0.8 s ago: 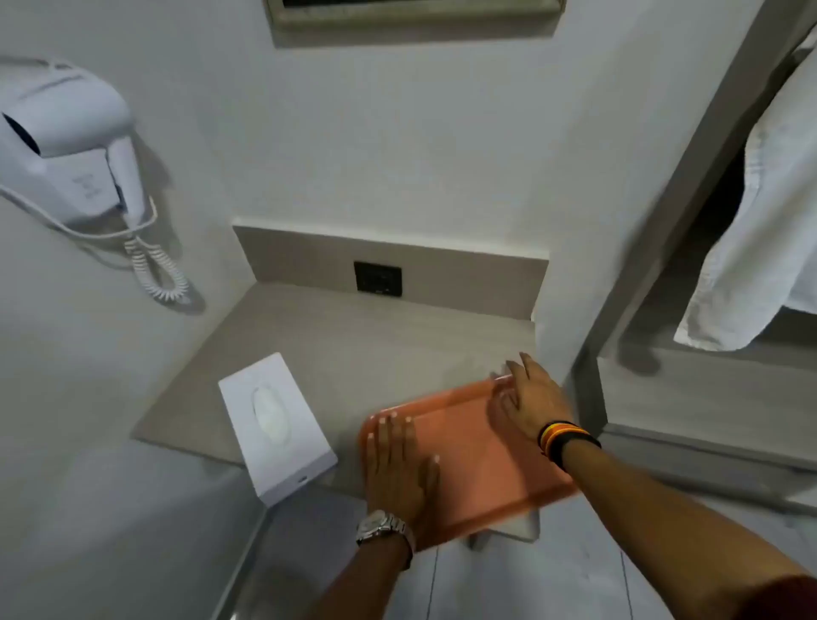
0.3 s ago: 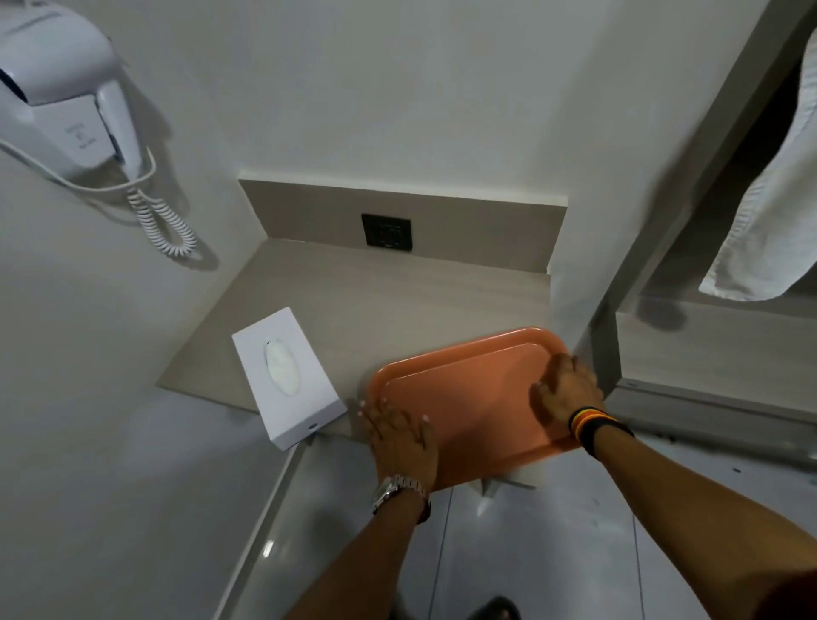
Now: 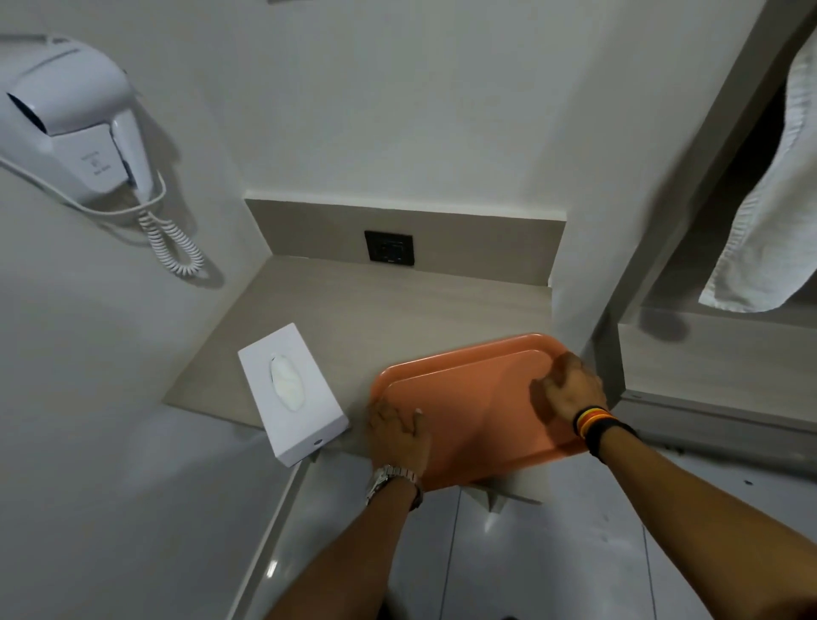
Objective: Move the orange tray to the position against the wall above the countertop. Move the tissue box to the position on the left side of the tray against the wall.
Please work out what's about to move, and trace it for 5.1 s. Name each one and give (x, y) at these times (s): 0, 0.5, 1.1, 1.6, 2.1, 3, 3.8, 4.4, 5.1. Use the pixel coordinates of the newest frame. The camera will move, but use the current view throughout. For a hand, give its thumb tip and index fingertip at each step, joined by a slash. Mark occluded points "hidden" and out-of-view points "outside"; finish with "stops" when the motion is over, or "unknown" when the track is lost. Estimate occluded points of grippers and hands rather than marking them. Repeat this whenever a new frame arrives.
orange plastic tray: (477, 410) (442, 340) (404, 319) (395, 314) (396, 315) (396, 303) stops
white tissue box: (291, 391) (291, 391) (291, 391) (291, 391) (291, 391) (291, 391) (293, 390) (283, 388) (257, 306)
left hand: (417, 410)/(384, 398) (376, 314)/(356, 298) (345, 290)/(335, 279) (348, 313)/(345, 292) (364, 380)/(354, 365) (360, 361)/(355, 344) (269, 388)/(240, 378) (268, 374)/(242, 363) (249, 272)/(246, 275)
right hand: (542, 381)/(562, 365) (499, 327)/(523, 318) (447, 300)/(467, 303) (417, 333)/(435, 304) (409, 387)/(425, 355) (407, 367)/(422, 337) (312, 371)/(321, 358) (287, 364)/(292, 356) (267, 299)/(269, 301)

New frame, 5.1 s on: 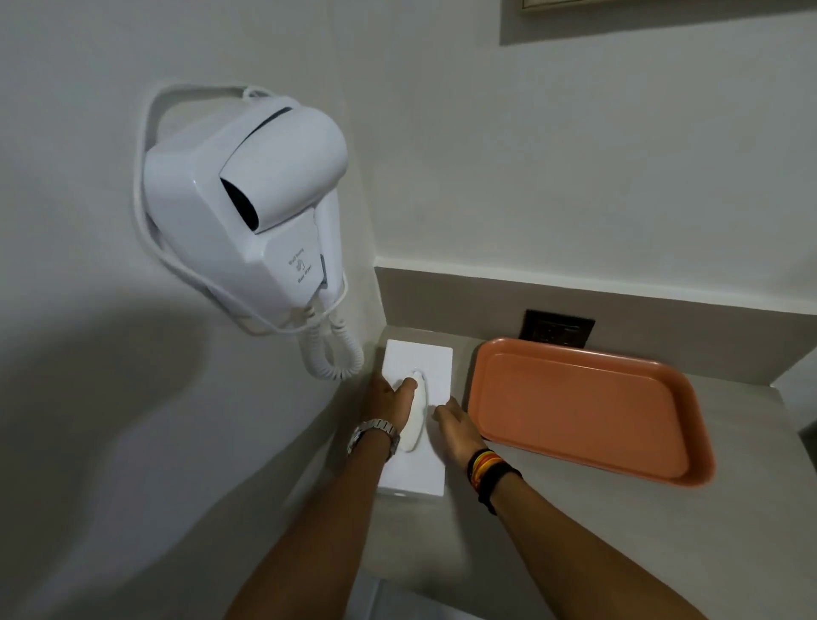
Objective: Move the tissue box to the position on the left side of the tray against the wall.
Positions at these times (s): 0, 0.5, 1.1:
white tissue box: (415, 414) (395, 376) (386, 375)
left hand: (416, 376)/(396, 372) (392, 343)/(380, 341) (396, 448)/(395, 410)
right hand: (438, 411)/(431, 409) (411, 373)/(413, 373) (414, 445)/(427, 403)

